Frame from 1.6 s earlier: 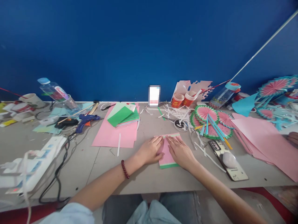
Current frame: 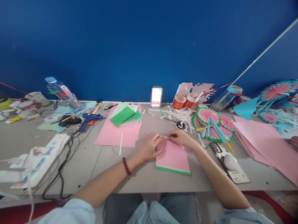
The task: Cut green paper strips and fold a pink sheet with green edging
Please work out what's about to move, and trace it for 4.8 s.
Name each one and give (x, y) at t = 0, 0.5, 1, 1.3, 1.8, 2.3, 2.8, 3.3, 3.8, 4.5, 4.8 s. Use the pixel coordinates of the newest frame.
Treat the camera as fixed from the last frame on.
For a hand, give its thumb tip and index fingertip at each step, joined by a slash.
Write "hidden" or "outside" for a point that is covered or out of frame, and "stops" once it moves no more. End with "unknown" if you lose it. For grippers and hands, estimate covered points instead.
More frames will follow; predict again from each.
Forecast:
pink sheet with green edging: (173, 156) (167, 158) (167, 159) (165, 160) (164, 146) (170, 151) (168, 162) (167, 162) (166, 164) (167, 164) (170, 164)
left hand: (163, 148)/(164, 140) (160, 140)/(155, 144) (160, 140)/(156, 145) (159, 140)/(154, 145) (154, 131)/(154, 135) (149, 127)/(159, 138) (162, 140)/(161, 142) (161, 138)/(161, 142) (162, 139)/(161, 143) stops
right hand: (167, 138)/(168, 140) (164, 140)/(164, 143) (165, 140)/(162, 142) (167, 139)/(162, 141) (177, 124)/(174, 131) (173, 131)/(171, 130) (162, 140)/(160, 138) (162, 139)/(160, 138) (162, 138)/(161, 140) (162, 108)/(156, 103) (168, 94)/(167, 87)

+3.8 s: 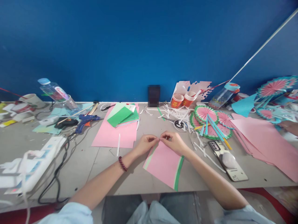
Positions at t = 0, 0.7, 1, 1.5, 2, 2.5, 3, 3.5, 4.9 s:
pink sheet with green edging: (164, 164) (166, 165) (168, 164) (167, 148) (167, 148) (167, 148) (168, 146) (165, 140) (158, 129)
thin white tape roll: (179, 124) (179, 124) (179, 124) (179, 124) (179, 124) (179, 124) (179, 124) (179, 124) (167, 123)
narrow green paper strip: (160, 113) (160, 113) (160, 113) (160, 113) (160, 111) (160, 104) (153, 114) stops
left hand: (160, 139)/(159, 143) (160, 141)/(160, 145) (161, 141)/(161, 144) (153, 135)/(153, 128) (152, 137)/(155, 137) (153, 140)/(155, 138) (153, 141)/(156, 136) (156, 145)/(159, 143) (156, 139)/(157, 128)
right hand: (160, 138)/(159, 140) (160, 108)/(154, 103) (166, 94)/(164, 87) (161, 114)/(160, 113) (162, 112)/(160, 113) (163, 107)/(161, 107) (159, 114)/(158, 112) (181, 106)/(179, 106) (171, 130)/(170, 129)

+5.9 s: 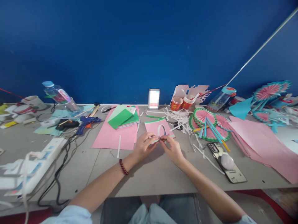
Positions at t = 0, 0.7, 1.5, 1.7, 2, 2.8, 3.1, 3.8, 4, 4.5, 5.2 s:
thin white tape roll: (162, 131) (159, 137) (162, 136) (164, 133) (166, 132) (168, 130) (184, 127) (178, 126) stops
piece of white tape: hidden hidden hidden hidden hidden (165, 145) (173, 159) (160, 138) (162, 137) (162, 139) (160, 144)
left hand: (157, 143)/(159, 138) (153, 136)/(154, 137) (149, 134)/(148, 129) (148, 134)/(148, 130) (152, 140)/(155, 138) (164, 163)/(170, 167) (172, 181)/(177, 186) (157, 146)/(158, 138) (155, 144)/(156, 134) (155, 140)/(156, 139) (155, 152)/(157, 149)
right hand: (161, 141)/(159, 140) (159, 144)/(158, 139) (163, 139)/(160, 141) (163, 139)/(160, 140) (165, 137)/(162, 140) (171, 134)/(167, 134) (183, 125)/(179, 124) (166, 137)/(163, 137) (167, 136)/(167, 138) (168, 137)/(169, 140) (164, 141)/(165, 143)

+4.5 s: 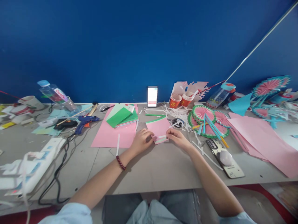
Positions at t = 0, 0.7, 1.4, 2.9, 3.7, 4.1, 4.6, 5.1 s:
piece of white tape: (161, 137) (159, 141) stops
left hand: (154, 138)/(155, 137) (154, 150)/(156, 146) stops
right hand: (167, 135)/(167, 137) (163, 138)/(164, 141) stops

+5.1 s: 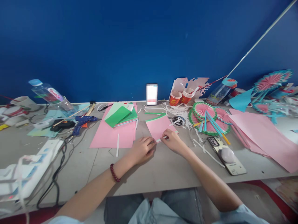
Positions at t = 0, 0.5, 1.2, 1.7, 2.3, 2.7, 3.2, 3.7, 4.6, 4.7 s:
pink sheet with green edging: (160, 128) (160, 128) (160, 128) (160, 128) (160, 128) (160, 128) (160, 128) (156, 130) (153, 130) (153, 129)
thin white tape roll: (177, 121) (177, 121) (177, 121) (177, 121) (177, 121) (177, 121) (177, 121) (177, 121) (178, 121) (184, 121)
left hand: (153, 149)/(158, 144) (153, 150)/(158, 144) (153, 150)/(158, 144) (153, 150)/(158, 144) (153, 149)/(157, 144) (153, 149)/(157, 145) (152, 149)/(157, 144) (151, 147)/(154, 147) (150, 145)/(152, 145) (150, 145)/(152, 145)
right hand: (162, 138)/(162, 139) (162, 138)/(162, 139) (162, 139)/(162, 139) (162, 138)/(165, 137) (165, 137)/(167, 137) (167, 136)/(169, 138) (172, 134)/(174, 136) (171, 134)/(169, 135) (180, 126)/(178, 125) (182, 122)/(182, 121)

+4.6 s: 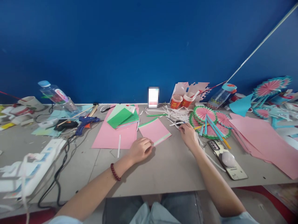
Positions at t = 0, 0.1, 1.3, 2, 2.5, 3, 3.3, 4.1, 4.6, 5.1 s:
thin white tape roll: (179, 124) (185, 124) (159, 133) (157, 134) (157, 134) (158, 133) (158, 134) (160, 131) (158, 138) (158, 137)
left hand: (151, 147)/(152, 148) (151, 147)/(153, 147) (152, 147)/(156, 144) (149, 141)/(149, 142) (149, 140)/(147, 140) (149, 140)/(147, 141) (150, 140)/(148, 142) (152, 146)/(153, 149) (146, 136)/(145, 137) (149, 138)/(147, 140)
right hand: (181, 129)/(179, 128) (183, 125)/(182, 124) (159, 142)/(156, 140) (159, 141)/(155, 140) (161, 141)/(157, 142) (161, 140)/(157, 140) (161, 140)/(159, 143) (165, 137)/(161, 137) (157, 143)/(158, 146) (161, 142)/(160, 146)

